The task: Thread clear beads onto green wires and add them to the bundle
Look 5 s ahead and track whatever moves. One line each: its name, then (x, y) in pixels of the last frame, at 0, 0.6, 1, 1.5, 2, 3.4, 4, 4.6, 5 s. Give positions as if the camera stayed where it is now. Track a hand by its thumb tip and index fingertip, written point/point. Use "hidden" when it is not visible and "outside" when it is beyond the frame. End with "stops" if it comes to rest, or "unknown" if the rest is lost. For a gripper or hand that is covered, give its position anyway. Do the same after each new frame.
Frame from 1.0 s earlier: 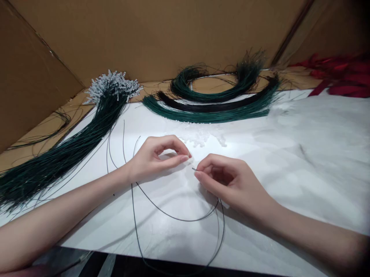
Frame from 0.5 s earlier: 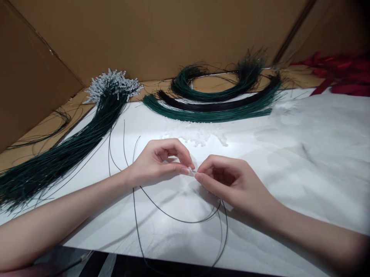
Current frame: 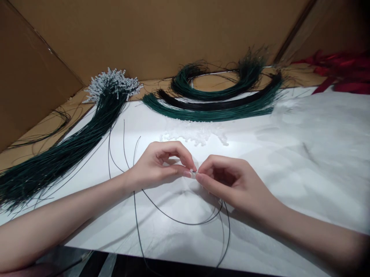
left hand: (192, 174)/(191, 169) (192, 174)/(195, 166) (192, 175)/(196, 166) (191, 173)/(196, 166) (192, 175)/(196, 166) (193, 174)/(198, 168) (193, 174)/(201, 170) (193, 176)/(201, 172) (193, 176)/(204, 171)
right hand: (196, 178)/(201, 186) (197, 180)/(204, 187) (197, 181)/(204, 189) (198, 180)/(205, 188) (198, 180)/(206, 188) (198, 179)/(204, 188) (198, 179)/(205, 188) (199, 181)/(206, 189) (201, 185)/(207, 190)

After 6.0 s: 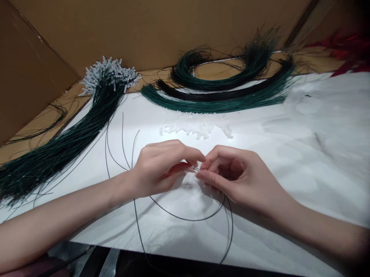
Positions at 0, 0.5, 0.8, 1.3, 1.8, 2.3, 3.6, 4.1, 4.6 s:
left hand: (198, 169)/(207, 167) (196, 171)/(206, 156) (199, 174)/(203, 149) (202, 171)/(203, 153) (198, 168)/(201, 146) (195, 170)/(202, 152) (195, 171)/(192, 151) (195, 168)/(186, 144) (195, 169)/(188, 146)
right hand: (192, 177)/(205, 175) (197, 171)/(203, 176) (199, 171)/(204, 176) (200, 170)/(205, 176) (196, 175)/(205, 165) (196, 177)/(203, 171) (199, 173)/(202, 179) (200, 169)/(204, 175) (201, 172)/(205, 176)

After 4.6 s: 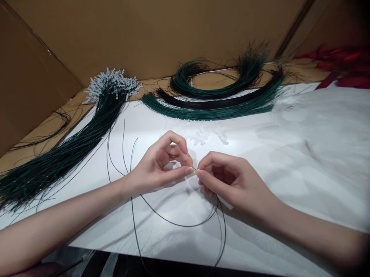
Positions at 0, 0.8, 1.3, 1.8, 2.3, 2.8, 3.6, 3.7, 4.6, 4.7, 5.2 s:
small clear bead: hidden hidden hidden hidden hidden (188, 144) (191, 171) (192, 172) (193, 174) stops
left hand: (192, 174)/(186, 153) (190, 149)/(192, 148) (189, 149)/(191, 149) (193, 152)/(199, 152) (188, 148)/(192, 151) (185, 142)/(186, 144) (193, 171)/(192, 158) (193, 172)/(192, 158) (194, 176)/(194, 159) (194, 176)/(194, 158) (195, 176)/(195, 162)

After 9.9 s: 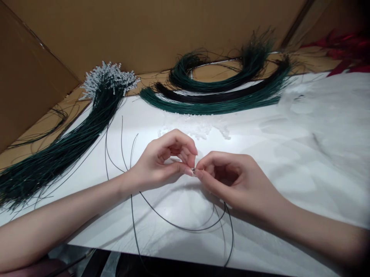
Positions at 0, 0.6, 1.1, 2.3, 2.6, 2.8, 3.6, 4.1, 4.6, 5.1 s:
thin green wire strands: (190, 230) (190, 230) (190, 230) (189, 229) (188, 228) (188, 229) (186, 225) (185, 220) (185, 224) (185, 225)
left hand: (192, 174)/(195, 155) (194, 175)/(195, 154) (197, 175)/(197, 152) (190, 172)/(198, 153) (191, 173)/(197, 151) (191, 175)/(197, 155) (194, 173)/(199, 157) (197, 173)/(200, 155) (191, 171)/(196, 157) (191, 172)/(202, 164)
right hand: (198, 176)/(199, 182) (198, 176)/(198, 181) (197, 176)/(200, 183) (198, 178)/(199, 184) (201, 179)/(203, 187) (202, 180)/(201, 189) (199, 174)/(198, 180) (195, 173)/(198, 175) (195, 176)/(194, 180) (197, 176)/(196, 181)

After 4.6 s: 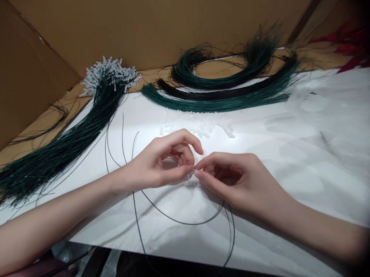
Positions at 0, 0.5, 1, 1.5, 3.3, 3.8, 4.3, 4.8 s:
thin green wire strands: (188, 224) (189, 226) (190, 227) (186, 222) (88, 31) (91, 139) hidden hidden
left hand: (195, 170)/(200, 156) (195, 171)/(206, 163) (200, 178)/(213, 177) (203, 157)/(197, 171) unknown
right hand: (198, 175)/(197, 179) (201, 175)/(200, 180) (203, 178)/(208, 184) (195, 174)/(209, 163) outside (93, 50)/(101, 48) (172, 65)/(176, 61) unknown

